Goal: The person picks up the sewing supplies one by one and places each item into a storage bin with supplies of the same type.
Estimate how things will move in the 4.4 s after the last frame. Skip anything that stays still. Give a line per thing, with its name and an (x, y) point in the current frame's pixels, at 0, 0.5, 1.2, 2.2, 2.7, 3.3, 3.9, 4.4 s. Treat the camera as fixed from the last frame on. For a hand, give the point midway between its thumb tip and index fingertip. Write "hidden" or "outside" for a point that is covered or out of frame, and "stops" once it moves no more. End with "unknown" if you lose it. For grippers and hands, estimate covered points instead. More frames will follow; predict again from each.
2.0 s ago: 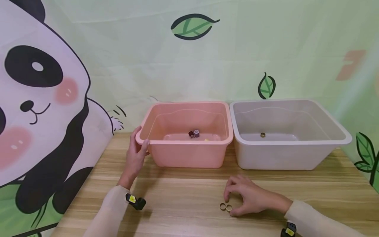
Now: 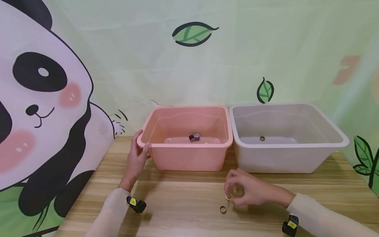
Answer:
gold thimble ring: (229, 196) (229, 193) (229, 186) (232, 176) (235, 157) (243, 131) (252, 120) (258, 113)
right hand: (224, 192) (225, 189) (225, 182) (226, 173) (229, 155) (237, 132) (245, 122) (249, 115)

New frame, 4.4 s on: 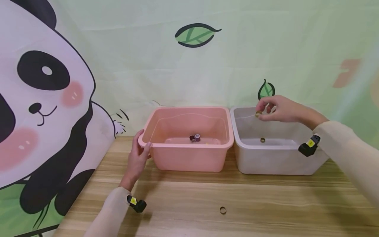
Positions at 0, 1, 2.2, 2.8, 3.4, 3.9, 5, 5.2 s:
right hand: (250, 116) (253, 112) (254, 113) (252, 110) (250, 109) (247, 111) (241, 123) (238, 127)

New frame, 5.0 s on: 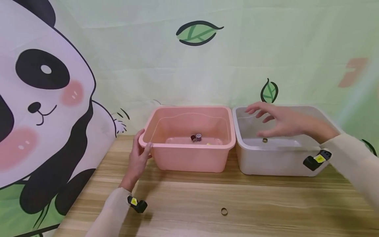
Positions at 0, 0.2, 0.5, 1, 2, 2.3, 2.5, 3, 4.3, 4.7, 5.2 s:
right hand: (244, 123) (241, 127) (238, 132) (232, 142) (221, 170) (219, 178) (218, 183) (218, 192) (217, 200) stops

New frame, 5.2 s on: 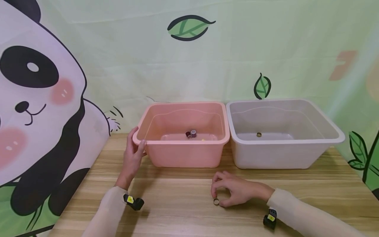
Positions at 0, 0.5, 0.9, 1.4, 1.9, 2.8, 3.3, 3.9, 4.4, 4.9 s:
dark brass thimble ring: (216, 202) (216, 198) (215, 195) (214, 191) (214, 188) (214, 174) (214, 167) (218, 152) (226, 135) (237, 117)
right hand: (213, 195) (213, 193) (213, 190) (212, 186) (212, 182) (211, 170) (211, 164) (215, 149) (222, 133) (233, 118)

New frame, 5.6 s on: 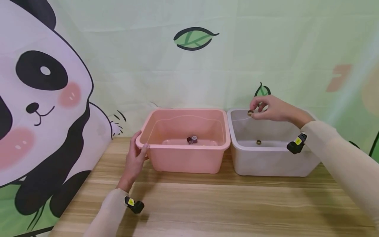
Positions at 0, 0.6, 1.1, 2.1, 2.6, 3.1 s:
dark brass thimble ring: (250, 113) (260, 110) (265, 110) (251, 144) stops
right hand: (245, 115) (253, 112) (257, 112) (257, 109) (254, 111) (250, 113)

